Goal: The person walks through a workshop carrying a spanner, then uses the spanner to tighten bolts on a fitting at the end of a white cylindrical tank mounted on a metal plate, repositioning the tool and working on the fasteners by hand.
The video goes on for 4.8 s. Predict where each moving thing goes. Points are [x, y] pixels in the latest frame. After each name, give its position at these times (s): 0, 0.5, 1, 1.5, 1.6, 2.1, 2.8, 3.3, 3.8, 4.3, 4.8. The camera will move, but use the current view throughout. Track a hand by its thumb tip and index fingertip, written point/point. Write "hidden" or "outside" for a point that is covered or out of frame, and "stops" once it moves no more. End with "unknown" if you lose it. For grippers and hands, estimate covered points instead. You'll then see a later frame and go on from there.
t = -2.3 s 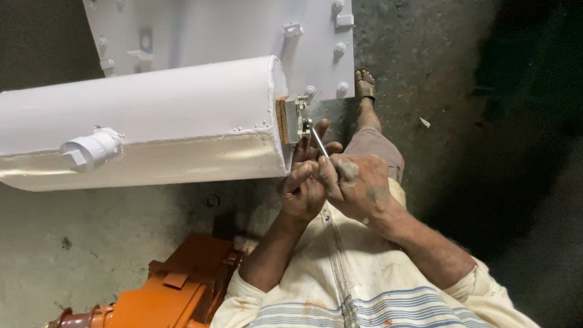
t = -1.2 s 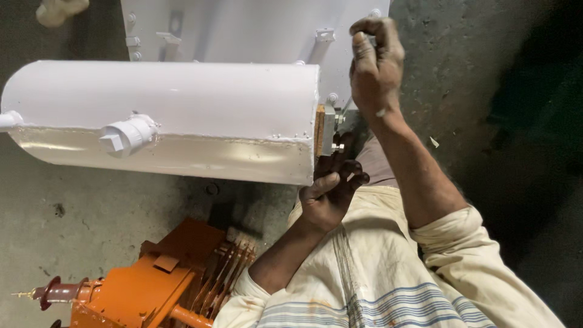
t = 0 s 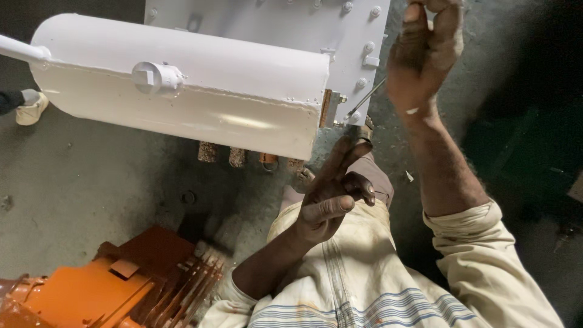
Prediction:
small steel spanner: [368, 97] [349, 110] [348, 119] [352, 144] [354, 145] [359, 143] [362, 148] [364, 150] [367, 151] [367, 132] [396, 136]
left hand: [347, 204]/[347, 138] [348, 204]/[343, 136] [354, 201]/[342, 137] [346, 228]/[363, 195] [341, 232]/[361, 202] [343, 193]/[349, 184] [349, 131]/[362, 123] [351, 133]/[363, 126] [358, 141]/[368, 130] [355, 144]/[364, 126] [345, 146]/[358, 134]
right hand: [418, 7]/outside [385, 34]/[379, 24] [356, 83]/[346, 69] [356, 157]/[356, 137] [352, 164]/[360, 143] [365, 164]/[371, 142] [372, 163]/[367, 136] [370, 170]/[368, 135] [373, 171]/[368, 138] [367, 150]/[378, 123] [399, 151]/[403, 128]

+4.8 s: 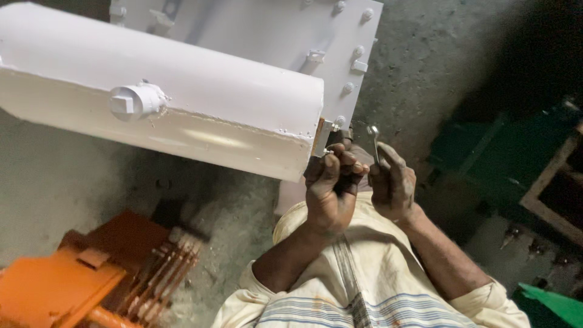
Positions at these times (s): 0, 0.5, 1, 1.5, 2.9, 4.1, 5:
small steel spanner: [375, 149] [366, 122] [351, 136] [367, 140] [354, 134] [399, 187] [409, 204]
left hand: [326, 158]/[340, 147] [301, 173]/[309, 161] [296, 197]/[309, 179] [315, 221]/[323, 209] [290, 213]/[302, 202] [314, 228]/[320, 216] [337, 197]/[285, 171]
right hand: [378, 163]/[383, 142] [378, 132]/[374, 113] [374, 141]/[361, 127] [370, 163]/[360, 133] [339, 149]/[357, 140] [379, 195]/[388, 193] [395, 210]/[394, 200]

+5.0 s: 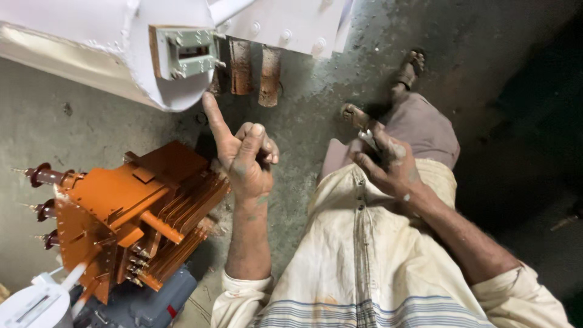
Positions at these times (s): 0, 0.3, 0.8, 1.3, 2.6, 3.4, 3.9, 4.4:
small steel spanner: [371, 142] [391, 126] [346, 116] [338, 143] [262, 6] [269, 60] [281, 45] [273, 48]
left hand: [257, 124]/[210, 92] [265, 93]/[211, 75] [294, 79]/[230, 50] [305, 42]/[237, 22] [271, 95]/[272, 90] [270, 137]/[277, 138] [278, 108]/[291, 110] [275, 125]/[285, 124]
right hand: [350, 148]/[354, 135] [366, 135]/[385, 131] [324, 133]/[340, 125] [322, 151]/[334, 145] [279, 0]/outside [291, 44]/[271, 52] [308, 18]/[287, 31] [307, 48]/[289, 38]

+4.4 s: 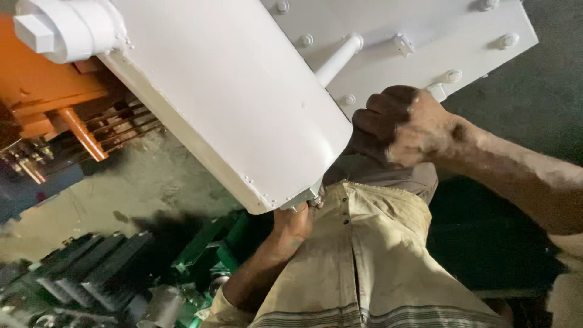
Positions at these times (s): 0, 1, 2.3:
small steel spanner: [359, 144] [346, 151] [305, 163]
left hand: [305, 176]/[312, 178] [297, 173]/[307, 167] [247, 207]/[254, 203]
right hand: [374, 139]/[366, 117] [331, 153]/[336, 131] [302, 168]/[318, 163]

